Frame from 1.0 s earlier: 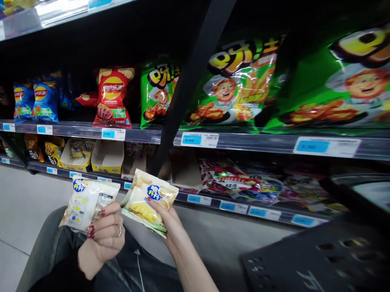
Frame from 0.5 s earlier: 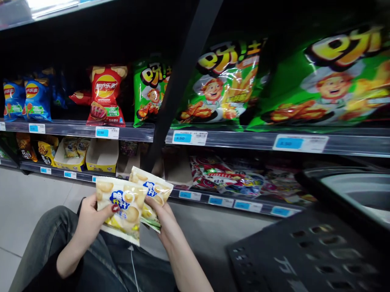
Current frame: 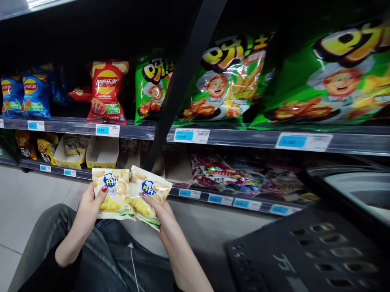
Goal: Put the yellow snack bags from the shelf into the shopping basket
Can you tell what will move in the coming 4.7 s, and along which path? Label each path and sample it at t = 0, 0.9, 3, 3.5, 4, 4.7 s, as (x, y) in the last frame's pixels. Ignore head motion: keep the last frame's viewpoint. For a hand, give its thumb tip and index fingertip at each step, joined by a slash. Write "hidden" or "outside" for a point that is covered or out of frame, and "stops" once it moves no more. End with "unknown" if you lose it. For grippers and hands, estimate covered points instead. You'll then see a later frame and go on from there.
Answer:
bunch of yellow snack bags: (148, 196) (145, 197) (125, 203) (127, 200) (111, 188) (107, 187)
yellow snack bag: (113, 193) (83, 213) (125, 203) (130, 203) (128, 193) (171, 199)
left hand: (107, 186)/(108, 180) (95, 200)/(104, 196) (121, 194)/(122, 195) (123, 200)/(126, 198) (113, 206)/(122, 194) (110, 195)/(106, 179)
right hand: (140, 191)/(142, 184) (141, 192)/(143, 185) (129, 201)/(133, 182) (133, 200)/(139, 184) (112, 213)/(135, 184) (171, 206)/(164, 192)

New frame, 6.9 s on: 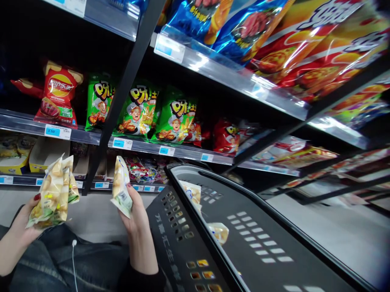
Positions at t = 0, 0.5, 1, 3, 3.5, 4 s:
bunch of yellow snack bags: (55, 193) (59, 206) (65, 222) (69, 195) (65, 198) (66, 199)
yellow snack bag: (122, 187) (115, 188) (96, 190) hidden hidden hidden
yellow snack bag: hidden hidden hidden (77, 200) (137, 210) (132, 199)
right hand: (124, 183)/(124, 179) (112, 191)/(120, 178) (91, 195)/(97, 186) unknown

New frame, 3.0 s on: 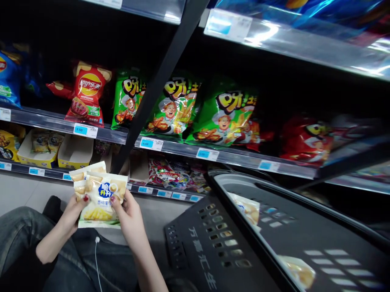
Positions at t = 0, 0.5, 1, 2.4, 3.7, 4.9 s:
bunch of yellow snack bags: (94, 193) (90, 196) (91, 196) (92, 215) (88, 188) (91, 195)
yellow snack bag: (102, 200) (175, 223) (167, 209) (121, 201) hidden hidden
yellow snack bag: hidden hidden hidden hidden (98, 204) (189, 211)
left hand: (92, 195)/(92, 187) (86, 192)/(87, 183) (87, 193)/(89, 184) (87, 201)/(89, 189) (80, 184)/(87, 178) (90, 192)/(91, 184)

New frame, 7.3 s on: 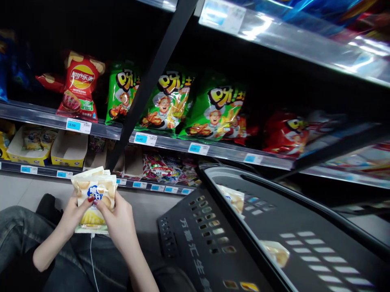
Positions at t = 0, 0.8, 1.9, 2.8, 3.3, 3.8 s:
bunch of yellow snack bags: (94, 200) (90, 195) (90, 193) (87, 209) (91, 196) (89, 193)
yellow snack bag: hidden hidden hidden hidden (96, 199) (123, 215)
yellow snack bag: (95, 205) (182, 219) (157, 214) (110, 199) hidden hidden
left hand: (94, 196)/(93, 187) (91, 194)/(89, 192) (82, 192)/(87, 185) (87, 192)/(96, 191) (88, 190)/(86, 185) (82, 186)/(84, 181)
right hand: (97, 199)/(101, 192) (157, 198)/(156, 209) (157, 185)/(147, 192) (110, 190)/(105, 187) (95, 200)/(100, 195) (128, 194)/(122, 185)

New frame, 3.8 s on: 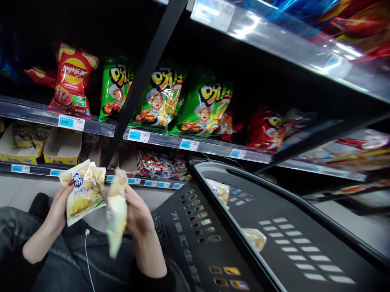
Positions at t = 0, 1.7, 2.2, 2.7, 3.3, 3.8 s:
bunch of yellow snack bags: (83, 191) (82, 204) (90, 208) (91, 209) (87, 194) (82, 188)
yellow snack bag: hidden hidden hidden hidden (92, 199) (112, 210)
left hand: (76, 184)/(78, 179) (73, 192)/(81, 182) (83, 194)/(90, 190) (85, 192)/(95, 191) (76, 183)/(86, 182) (80, 186)/(83, 182)

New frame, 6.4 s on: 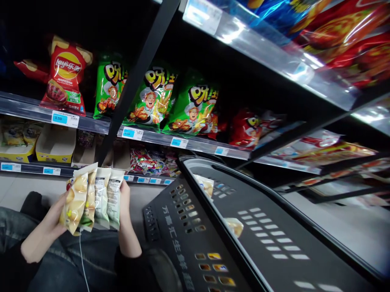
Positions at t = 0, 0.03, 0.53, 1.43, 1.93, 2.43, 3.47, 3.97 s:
bunch of yellow snack bags: (84, 198) (85, 198) (86, 200) (84, 192) (79, 189) (81, 190) (79, 191) hidden
yellow snack bag: hidden hidden hidden (85, 197) (109, 200) (155, 209) (155, 213) (127, 194)
left hand: (76, 192)/(81, 187) (76, 191)/(81, 187) (80, 188)/(86, 188) (81, 189)/(81, 185) (77, 187)/(79, 182) (76, 187)/(78, 181) (71, 184)/(68, 166) unknown
right hand: (112, 178)/(106, 180) (115, 177)/(107, 177) (102, 181)/(97, 175) (89, 193)/(97, 184) (120, 179)/(117, 180) (139, 190)/(132, 189) (136, 192)/(128, 193) (120, 176)/(103, 183)

